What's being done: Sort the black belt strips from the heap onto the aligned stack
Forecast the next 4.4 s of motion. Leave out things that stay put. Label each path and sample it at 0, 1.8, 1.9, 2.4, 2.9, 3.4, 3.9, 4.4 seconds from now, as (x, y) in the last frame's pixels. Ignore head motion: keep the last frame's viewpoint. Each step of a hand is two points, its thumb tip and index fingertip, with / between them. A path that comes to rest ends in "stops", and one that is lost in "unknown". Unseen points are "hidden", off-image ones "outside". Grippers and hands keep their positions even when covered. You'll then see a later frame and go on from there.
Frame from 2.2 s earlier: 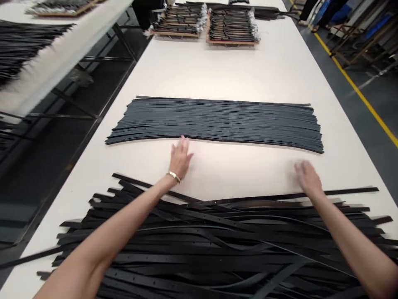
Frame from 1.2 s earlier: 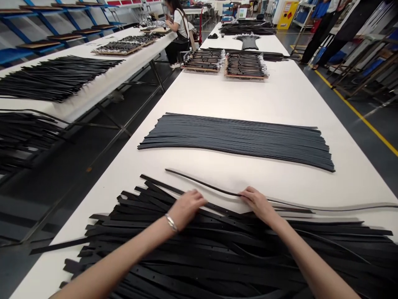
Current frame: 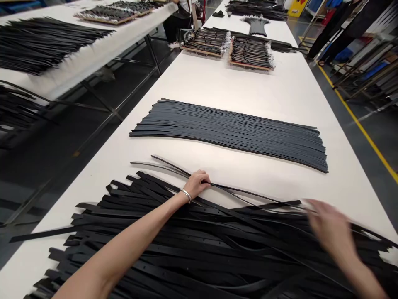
bundle of black belt strips: (249, 194) (245, 189) (245, 188) (238, 191) (234, 187) (240, 186) stops
left hand: (209, 185)/(208, 185) (205, 185)/(208, 185) (205, 185)/(208, 185) (204, 186)/(207, 186) (197, 187)/(200, 186) (183, 206)/(187, 202) (206, 189)/(207, 192) (203, 202)/(199, 205)

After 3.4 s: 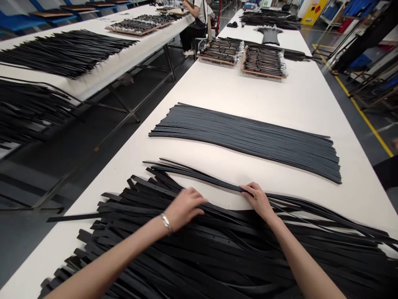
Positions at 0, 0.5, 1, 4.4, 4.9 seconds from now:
left hand: (196, 203)/(199, 199) (217, 189)/(218, 192) (214, 201)/(210, 204) unknown

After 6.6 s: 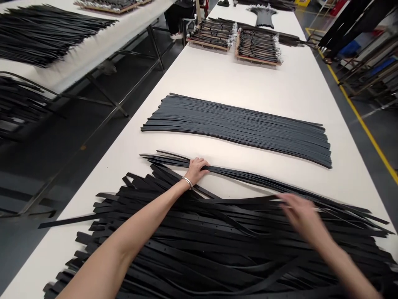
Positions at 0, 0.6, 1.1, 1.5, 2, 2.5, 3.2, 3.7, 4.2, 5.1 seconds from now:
right hand: (287, 208)/(282, 198) (239, 182)/(238, 184) (237, 229)/(233, 218) (238, 187)/(228, 182) (234, 182)/(229, 180) (227, 204)/(225, 202) (226, 181)/(223, 184) (281, 194)/(273, 187) (353, 201)/(345, 203) (227, 205)/(227, 207)

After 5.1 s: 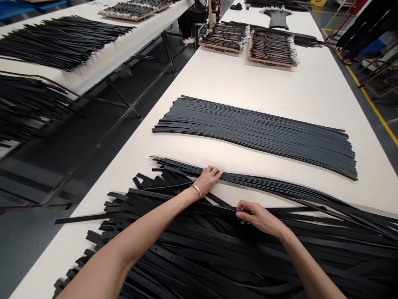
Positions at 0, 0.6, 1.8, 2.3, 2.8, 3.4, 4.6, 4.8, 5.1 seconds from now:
bundle of black belt strips: (255, 182) (255, 181) (253, 179) (254, 180) (252, 179) (252, 181) (231, 184) (239, 183) (255, 183)
left hand: (216, 179)/(224, 171) (217, 179)/(224, 171) (217, 180)/(223, 170) (216, 179)/(224, 170) (216, 180)/(224, 170) (218, 182)/(224, 171) (223, 184)/(223, 175) (221, 183)/(223, 175) (225, 190)/(223, 171)
right hand: (238, 213)/(239, 216) (238, 230)/(235, 229) (243, 187)/(240, 184) (237, 218)/(232, 215) (236, 191)/(233, 190) (229, 211)/(226, 209) unknown

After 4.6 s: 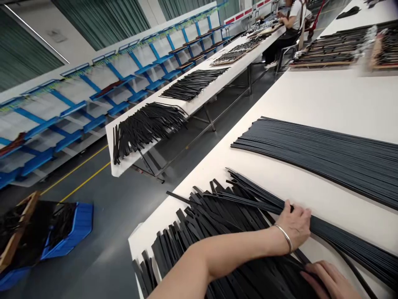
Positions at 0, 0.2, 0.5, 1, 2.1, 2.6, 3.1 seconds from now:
bundle of black belt strips: (326, 232) (344, 239) (384, 256) (383, 253) (342, 235) (329, 214) (326, 211)
left hand: (310, 225)/(311, 213) (306, 222)/(310, 213) (313, 235)/(313, 208) (299, 215)/(315, 206) (314, 236)/(323, 208) (335, 224)/(349, 215) (333, 223)/(346, 212)

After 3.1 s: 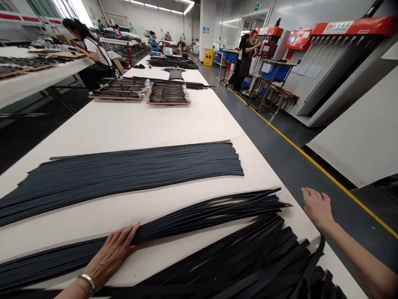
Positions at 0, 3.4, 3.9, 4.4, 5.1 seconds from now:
bundle of black belt strips: (124, 239) hidden (209, 205) (185, 208) (195, 205)

